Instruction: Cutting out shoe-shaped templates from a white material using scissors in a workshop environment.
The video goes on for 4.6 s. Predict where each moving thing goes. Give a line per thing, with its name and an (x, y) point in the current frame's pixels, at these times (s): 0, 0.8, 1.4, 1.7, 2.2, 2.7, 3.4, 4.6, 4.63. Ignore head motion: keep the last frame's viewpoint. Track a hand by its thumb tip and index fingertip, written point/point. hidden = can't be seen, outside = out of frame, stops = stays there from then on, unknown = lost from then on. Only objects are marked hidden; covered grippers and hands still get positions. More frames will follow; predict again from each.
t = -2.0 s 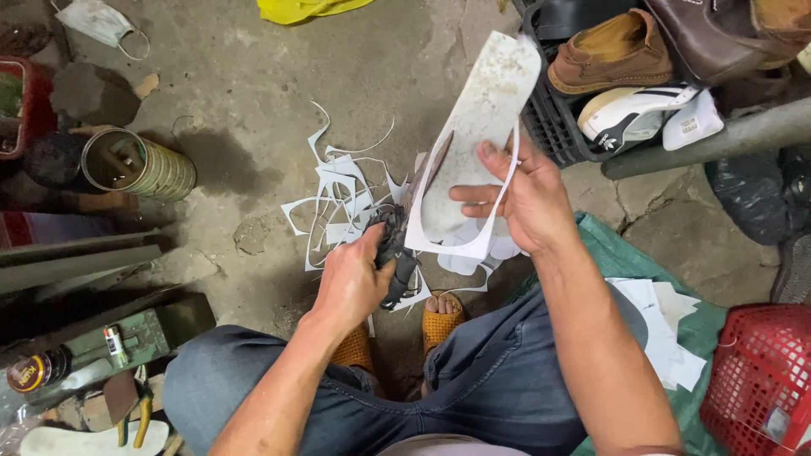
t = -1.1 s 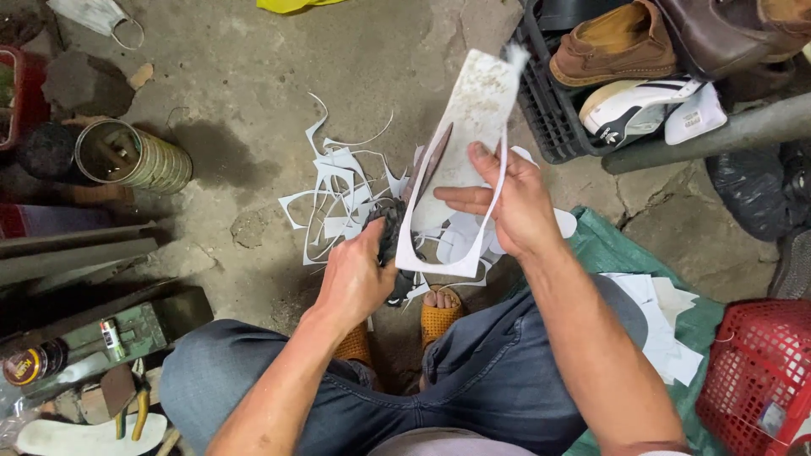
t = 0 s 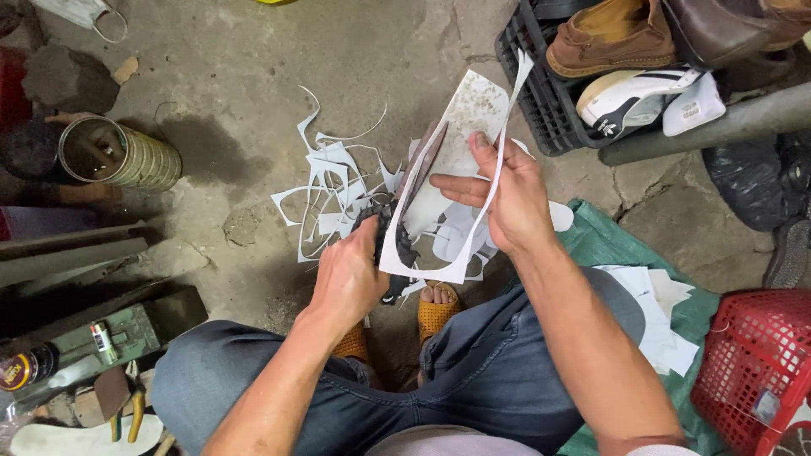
stained white insole sheet: (459, 146) (456, 148) (450, 149) (441, 154) (442, 159) (439, 162) (435, 167) (474, 193) (474, 192)
thin white offcut strip: hidden hidden hidden hidden hidden (386, 249) (392, 244) (407, 238) (407, 237)
left hand: (373, 269)/(377, 231) (380, 268)/(379, 230) (384, 262)/(381, 232) (389, 255)/(381, 222) stops
right hand: (475, 128)/(480, 155) (467, 136)/(468, 160) (457, 150)/(449, 159) (445, 157)/(441, 167) (455, 146)/(452, 159) (448, 147)/(454, 172) (441, 155)/(443, 174) (475, 171)/(469, 171) (476, 173)/(470, 172)

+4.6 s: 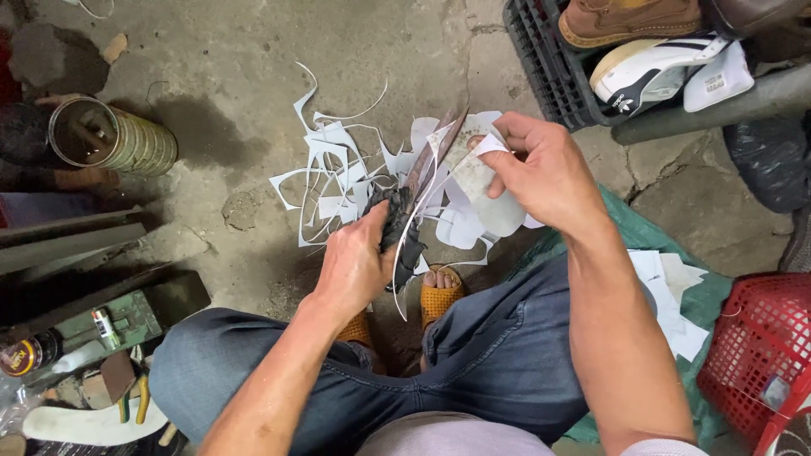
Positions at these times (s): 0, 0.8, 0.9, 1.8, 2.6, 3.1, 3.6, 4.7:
large scissors with black wrapped handles: (409, 193) (412, 197) (412, 198) (413, 202) (393, 194) (370, 172) (334, 156) (403, 196)
stained white insole sheet: (479, 177) (485, 186) (480, 183) (481, 173) (486, 154) (493, 158) (540, 110) (497, 161)
thin white offcut strip: (408, 225) (414, 227) (417, 228) (421, 232) (398, 216) (385, 206) (353, 210) (396, 249)
left hand: (394, 247)/(390, 211) (394, 254)/(392, 217) (396, 255)/(393, 217) (391, 254)/(393, 220) (396, 245)/(392, 226) (375, 232)/(361, 192) (334, 211)/(321, 189) (377, 251)/(377, 207)
right hand: (481, 156)/(475, 155) (480, 150)/(476, 148) (480, 156)/(475, 153) (482, 164)/(479, 156) (495, 151)/(490, 141) (482, 130)/(488, 119) (525, 109)/(528, 91) (458, 152)/(465, 153)

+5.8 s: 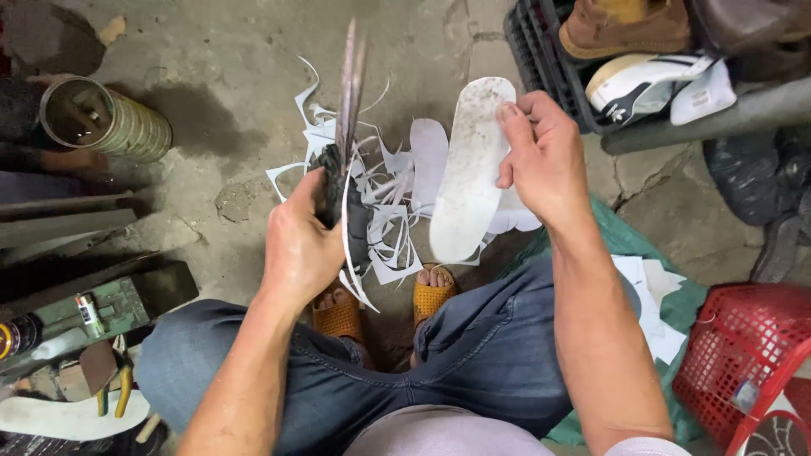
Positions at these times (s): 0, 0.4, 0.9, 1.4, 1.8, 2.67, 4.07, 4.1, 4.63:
large scissors with black wrapped handles: (342, 155) (297, 162) (256, 174) (312, 165) (191, 172) (91, 317) (152, 276) (154, 278) (190, 263)
stained white insole sheet: (471, 168) (470, 145) (592, 98) (521, 137) stops
thin white offcut strip: (346, 225) (312, 251) (275, 253) (328, 254) (360, 281) hidden hidden hidden hidden
clean white sheet with traced outline: hidden hidden hidden hidden hidden (646, 343) (606, 302) (607, 300) (788, 138)
left hand: (361, 209)/(342, 190) (314, 222)/(293, 203) (269, 219)/(242, 218) (321, 223)/(294, 193) (240, 224)/(202, 197) (70, 297)/(80, 277) (180, 312)/(167, 302) (181, 313)/(167, 303) (249, 280)/(239, 266)
right hand: (508, 110)/(500, 122) (489, 91)/(489, 114) (631, 78)/(658, 60) (335, 303)/(364, 258) (333, 291)/(328, 258) (530, 321)/(517, 304) (566, 313)/(599, 329) (563, 314)/(600, 330) (714, 174)/(736, 145)

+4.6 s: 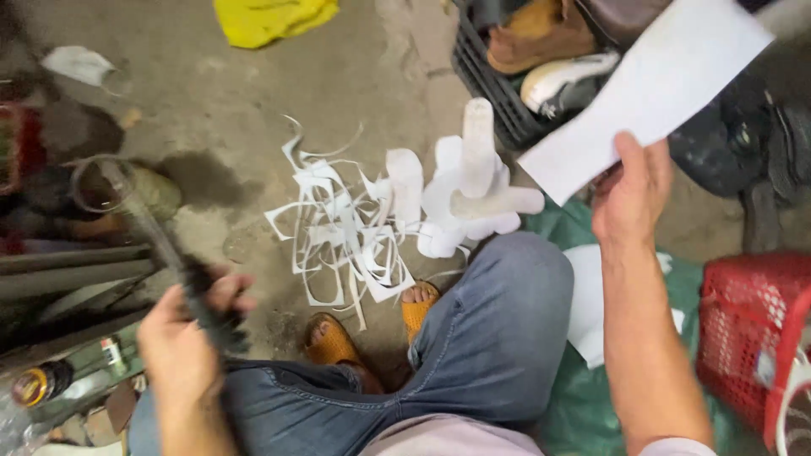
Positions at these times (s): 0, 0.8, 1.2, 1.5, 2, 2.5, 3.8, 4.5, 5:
large scissors with black wrapped handles: (181, 269) (249, 212) (266, 208) (291, 210) (347, 224) stops
clean white sheet with traced outline: (649, 91) (276, 102) (291, 102) (367, 69) (418, 50) (370, 77) (355, 69) stops
left hand: (232, 281)/(224, 271) (302, 228)/(284, 208) (319, 229)/(298, 207) (333, 243)/(318, 222) (355, 263)/(349, 234) (355, 264)/(323, 226) (348, 272)/(343, 245) (354, 276)/(344, 244) (345, 274)/(335, 244)
right hand: (621, 137)/(634, 111) (376, 154)/(392, 141) (348, 203)/(360, 125) (368, 172)/(412, 94) (390, 151)/(464, 86) (367, 173)/(424, 105) (385, 165)/(419, 75) (382, 181)/(401, 90) (380, 180)/(400, 88)

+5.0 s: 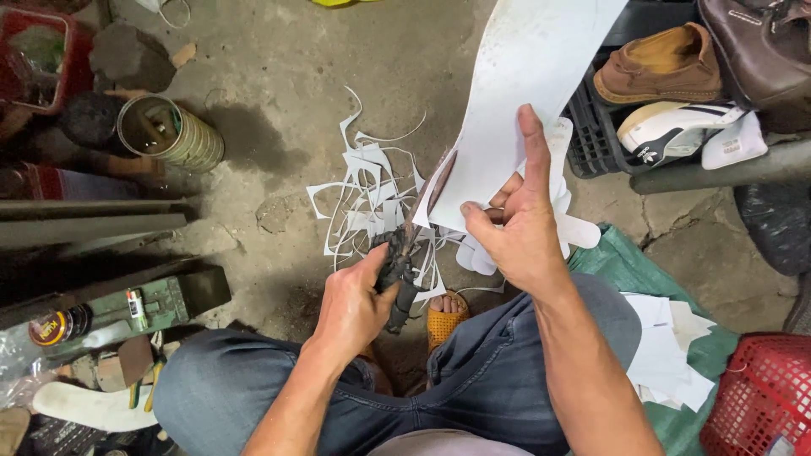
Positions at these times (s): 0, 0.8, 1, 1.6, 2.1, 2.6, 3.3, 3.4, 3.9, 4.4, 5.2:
large scissors with black wrapped handles: (411, 233) (398, 225) (399, 227) (404, 233) (397, 241) (397, 239) (396, 233) (394, 232) (394, 228) (387, 226) (395, 234)
clean white sheet with traced outline: (513, 101) (486, 109) (499, 119) (522, 129) (503, 141) (487, 142) (477, 137) (475, 137) (474, 139) (472, 147) (473, 160)
left hand: (394, 284)/(390, 251) (385, 279)/(380, 240) (385, 282)/(378, 241) (386, 285)/(380, 246) (392, 293)/(382, 247) (386, 289)/(383, 244) (386, 280)/(382, 242) (383, 280)/(381, 243) (386, 282)/(381, 248) (382, 280)/(369, 245) (386, 286)/(378, 252)
right hand: (467, 204)/(524, 112) (459, 211)/(497, 126) (495, 183)/(526, 138) (524, 157)/(513, 195) (508, 165)/(502, 201) (496, 170)/(493, 210) (476, 184)/(471, 220) (476, 185)/(469, 220) (467, 193)/(455, 222) (466, 185)/(470, 204) (496, 166)/(494, 206)

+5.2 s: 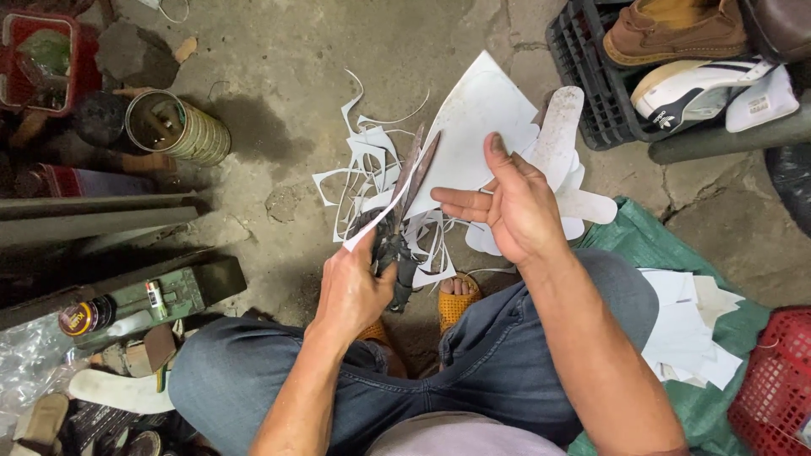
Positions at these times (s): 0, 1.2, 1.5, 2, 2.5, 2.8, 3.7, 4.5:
clean white sheet with traced outline: (469, 133) (456, 142) (458, 142) (448, 148) (440, 157) (442, 157) (432, 178) (442, 180)
right hand: (493, 137)/(494, 181) (472, 143)/(477, 182) (474, 142)/(476, 182) (459, 153)/(461, 187) (457, 167)/(451, 187) (461, 164)/(456, 188) (452, 182)/(441, 195) (466, 176)/(457, 188)

